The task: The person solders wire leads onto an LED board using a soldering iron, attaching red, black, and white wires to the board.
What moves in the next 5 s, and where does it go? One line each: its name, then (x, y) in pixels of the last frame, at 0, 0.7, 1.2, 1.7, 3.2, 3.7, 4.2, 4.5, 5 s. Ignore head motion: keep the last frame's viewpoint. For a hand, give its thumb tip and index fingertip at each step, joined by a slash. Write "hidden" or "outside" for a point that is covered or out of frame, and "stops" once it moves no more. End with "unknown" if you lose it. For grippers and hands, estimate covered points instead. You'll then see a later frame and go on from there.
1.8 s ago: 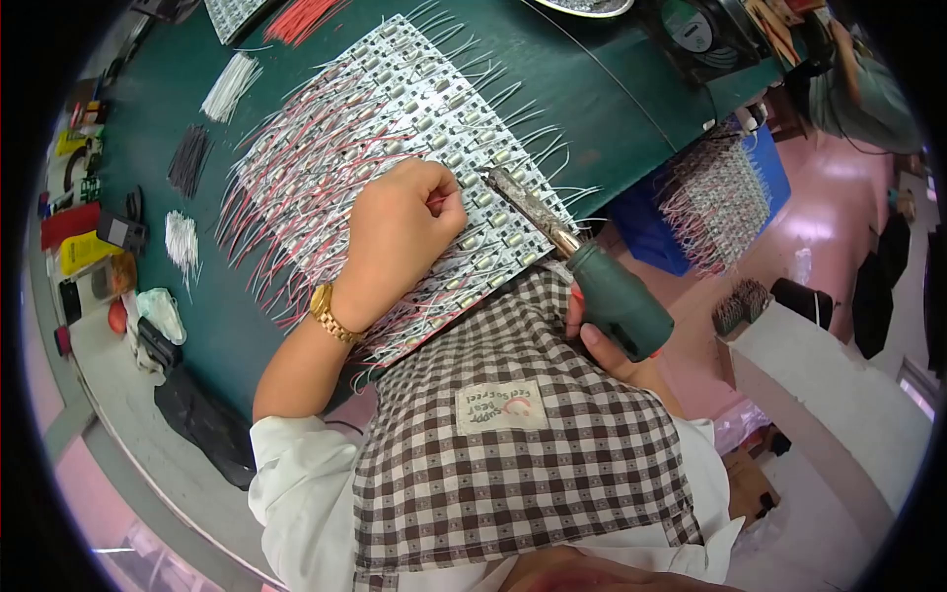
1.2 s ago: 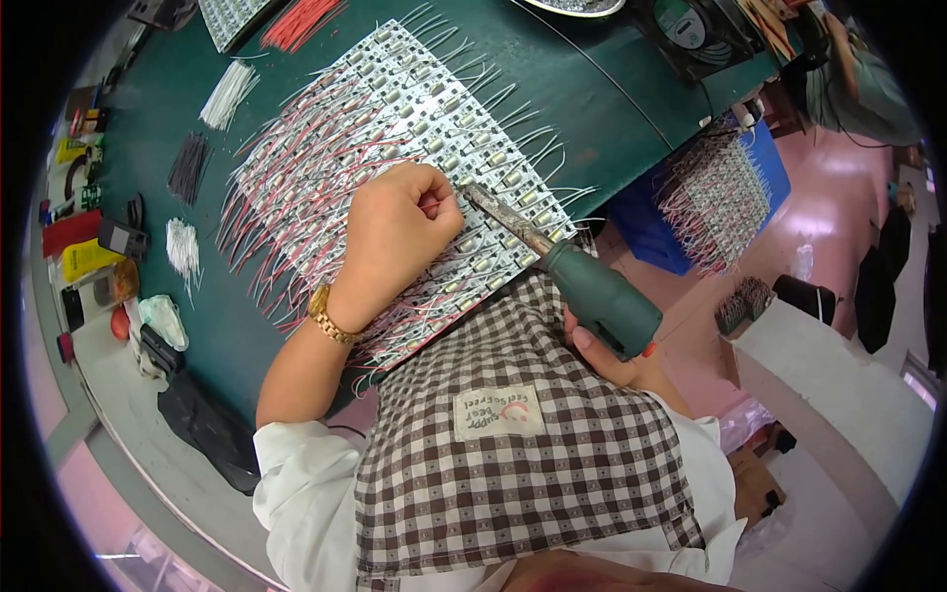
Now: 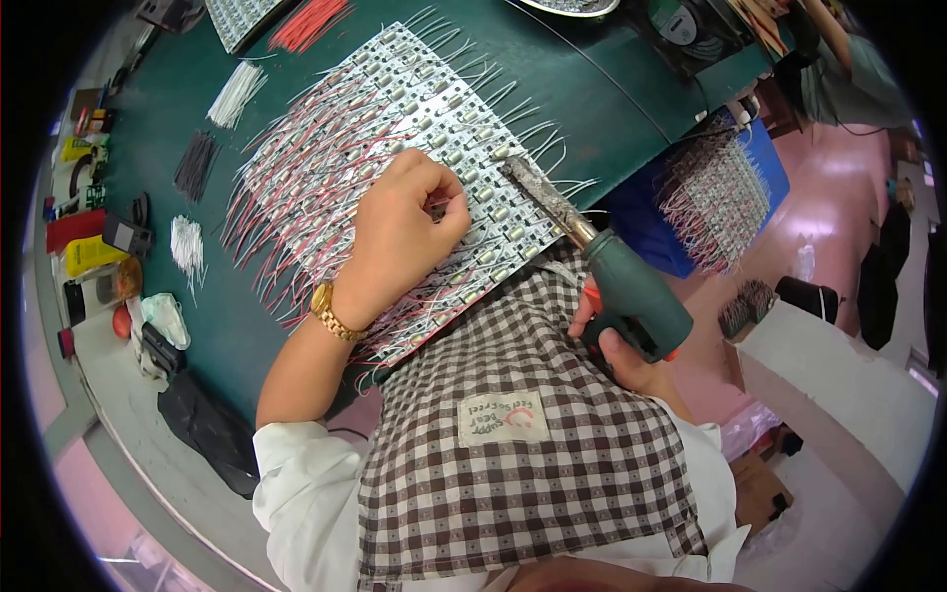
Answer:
green soldering gun: (627, 284) (595, 305) (600, 307) (627, 292) (624, 280) (636, 299) (623, 329) (608, 329) (636, 331)
left hand: (457, 200)/(452, 199) (465, 208)/(459, 212) (465, 205)/(458, 209) (459, 207)/(455, 208) (356, 80)/(356, 71) (472, 235)/(471, 228) (474, 228)/(470, 227) stops
right hand: (598, 334)/(585, 291) (572, 349)/(571, 337) (568, 352)/(568, 329) (597, 334)/(587, 295) (593, 320)/(591, 310) (602, 341)/(597, 284) (602, 370)/(585, 338) (584, 371)/(579, 337) (591, 365)/(588, 341)

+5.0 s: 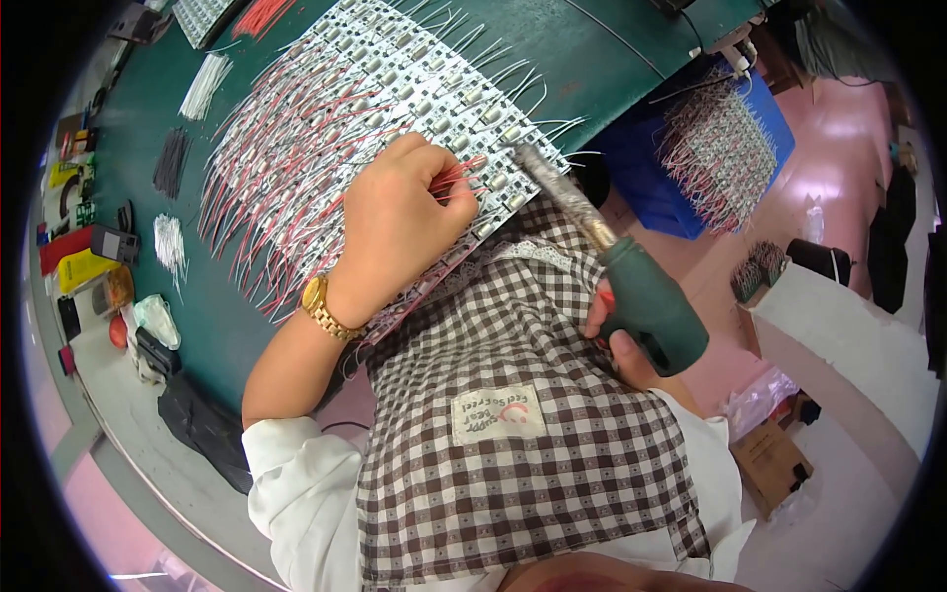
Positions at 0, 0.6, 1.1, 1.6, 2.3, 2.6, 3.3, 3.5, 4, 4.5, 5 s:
green soldering gun: (644, 295) (646, 289) (637, 316) (615, 312) (650, 317) (650, 313) (639, 335) (635, 333) (631, 334) (674, 305) (675, 194)
small bunch of red wires: (454, 175) (458, 196) (462, 215) (459, 216) (472, 214) (477, 223) (490, 245) (492, 242) (503, 237) (511, 225) hidden
left hand: (455, 185)/(448, 185) (384, 155)/(382, 144) (467, 211)/(458, 209) (466, 212)/(458, 213) (471, 207)/(460, 207) (370, 166)/(365, 170) (487, 235)/(477, 233) (490, 234)/(479, 232) (489, 232)/(482, 223) (491, 221)/(481, 211) (448, 239)/(401, 249)
right hand: (596, 335)/(591, 308) (616, 336)/(601, 277) (602, 350)/(597, 334) (591, 355)/(584, 325) (608, 344)/(602, 322) (611, 339)/(607, 322) (609, 370)/(604, 343) (610, 373)/(602, 337) (597, 367)/(593, 334) (629, 349)/(621, 291) (660, 265)/(607, 196)

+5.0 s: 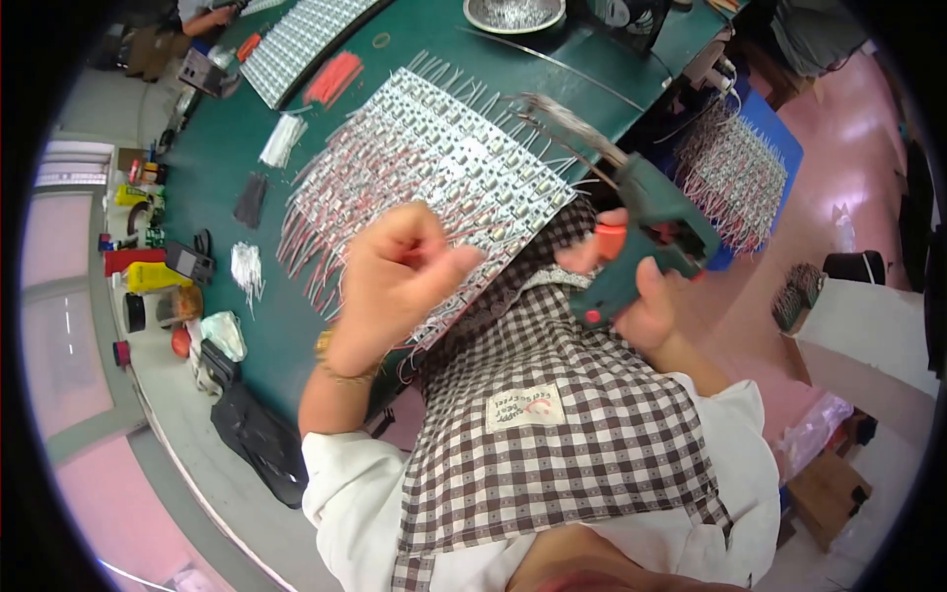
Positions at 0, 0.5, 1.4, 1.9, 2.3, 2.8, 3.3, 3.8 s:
green soldering gun: (656, 207) (516, 224) (415, 212) (408, 201) (395, 210) (395, 212) (394, 208) (392, 201)
thin metal rod: (570, 68) (570, 68) (534, 45) (579, 66) (619, 233) (602, 255) (605, 252) (600, 226)
left hand: (477, 255)/(443, 264) (534, 355)/(535, 328) (491, 307)/(484, 295) (488, 309)/(482, 280) (478, 311)/(469, 282) (479, 314)/(470, 288) (481, 309)/(471, 296) (477, 309)/(469, 278)
right hand: (649, 266)/(604, 219) (568, 328)/(524, 266) (578, 56)/(577, 54) (608, 91)/(599, 83) (651, 292)/(639, 256) (645, 325)/(635, 292) (650, 322)/(640, 290) (631, 274)/(619, 247)

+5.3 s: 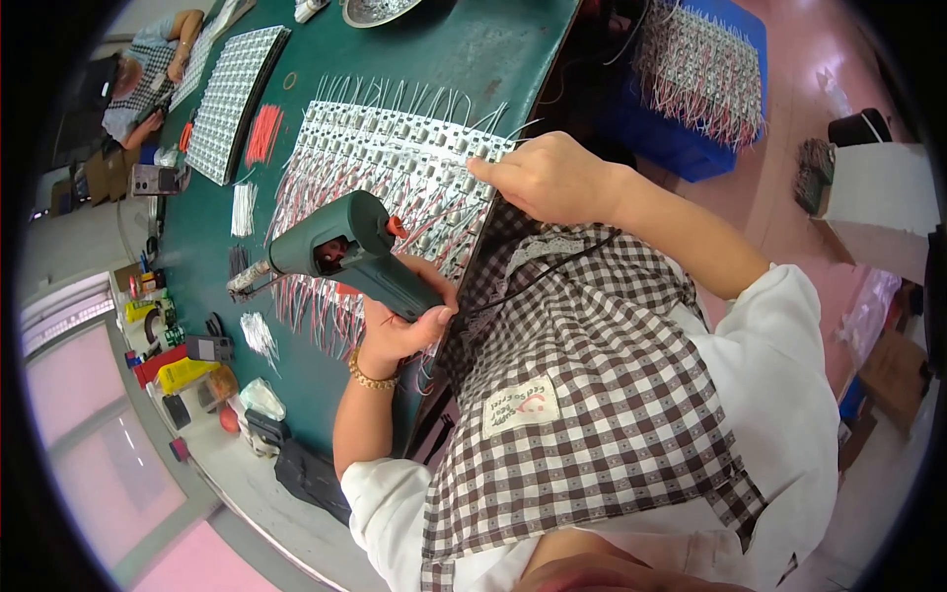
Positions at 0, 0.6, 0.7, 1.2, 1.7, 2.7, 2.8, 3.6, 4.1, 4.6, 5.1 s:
green soldering gun: (329, 238) (339, 238) (335, 241) (345, 240) (339, 235) (368, 220) (368, 219) (389, 204) (399, 197) (388, 198) (388, 191)
LED board with wire leads: (389, 200) (389, 200) (389, 200) (382, 198) (374, 200) (373, 213) stops
thin metal rod: (436, 152) (466, 177) (473, 163) (404, 136) (372, 135) (358, 134) (357, 134) (341, 126) (334, 127) (334, 121) (333, 116)
left hand: (451, 315)/(434, 284) (459, 313)/(441, 279) (458, 313)/(442, 283) (461, 314)/(448, 288) (461, 306)/(444, 281) (472, 313)/(461, 293) (473, 313)/(461, 294) (481, 316)/(468, 292) (490, 314)/(475, 281) (485, 313)/(477, 281) (489, 310)/(482, 275)
right hand: (507, 187)/(477, 164) (540, 218)/(506, 189) (544, 208)/(519, 180) (479, 165)/(445, 146) (435, 160)/(424, 154) (417, 140)/(403, 137) (415, 138)/(399, 135) (390, 132)/(368, 128) (371, 129)/(368, 125) (379, 166)/(342, 181) (368, 128)/(352, 117)

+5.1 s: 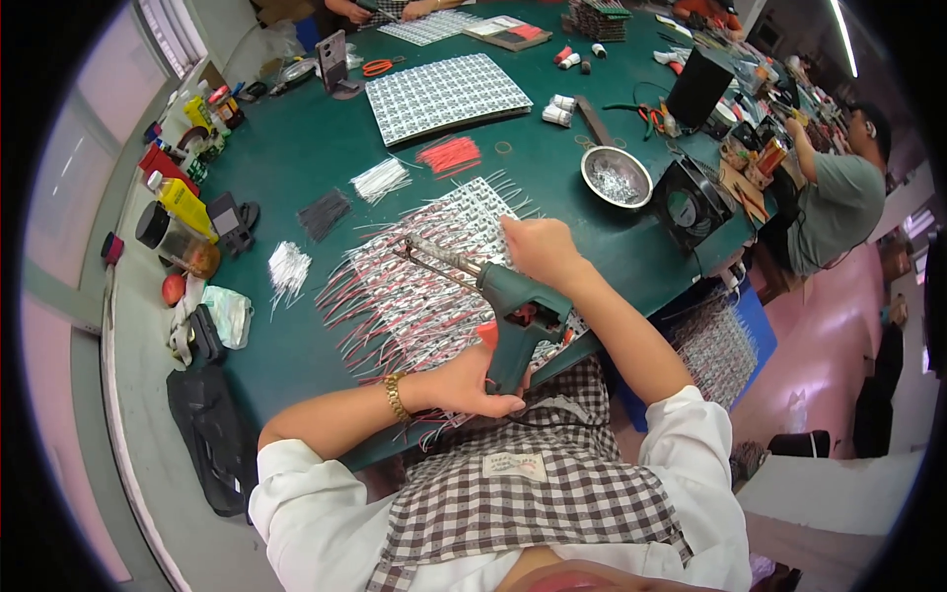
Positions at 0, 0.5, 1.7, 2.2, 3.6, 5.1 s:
green soldering gun: (518, 296) (513, 296) (443, 295) (472, 274) (632, 232) (569, 282)
thin metal rod: (496, 210) (505, 209) hidden (640, 236) stops
left hand: (519, 411)/(522, 388) (517, 410)/(520, 388) (479, 407)/(480, 377) (497, 389)/(487, 374) (453, 173)/(433, 170) unknown
right hand: (510, 241)/(507, 224) (523, 243)/(517, 224) (579, 338)/(566, 309) (521, 424)/(520, 379) (599, 273)/(592, 247) (549, 322)/(547, 314)

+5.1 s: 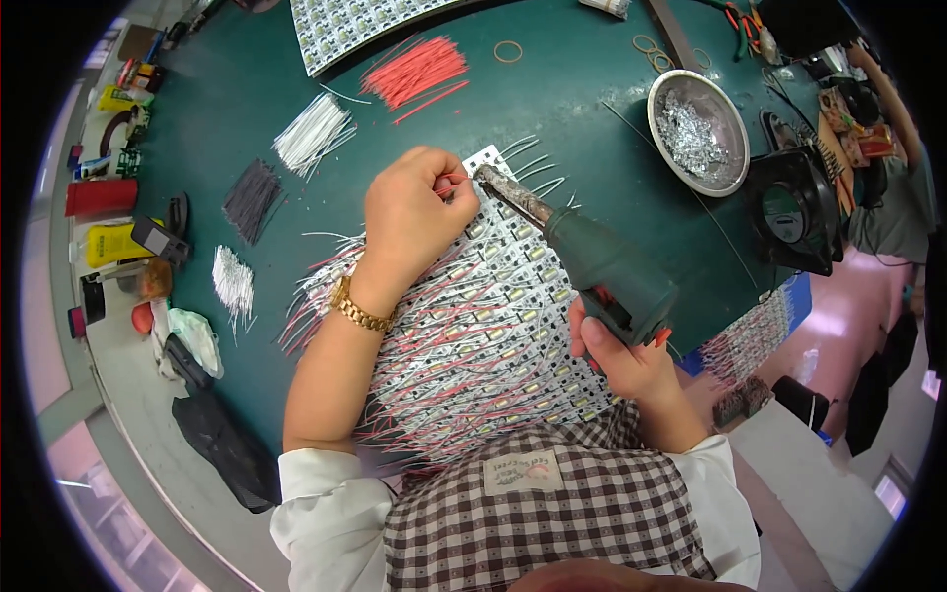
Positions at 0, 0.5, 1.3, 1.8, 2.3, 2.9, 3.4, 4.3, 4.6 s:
green soldering gun: (607, 266) (666, 267) (634, 296) (620, 298) (689, 286) (683, 303) (659, 311) (639, 318) (629, 316)
small bunch of red wires: hidden (454, 185) (463, 206) (465, 205) (463, 205) (466, 217) (468, 227) (479, 232) (477, 230)
right hand: (580, 326)/(576, 309) (633, 340)/(616, 282) (614, 356)/(605, 310) (592, 358)/(589, 326) (661, 349)/(634, 288) (659, 364)/(639, 306) (634, 368)/(617, 312) (619, 374)/(615, 328) (597, 378)/(608, 339)

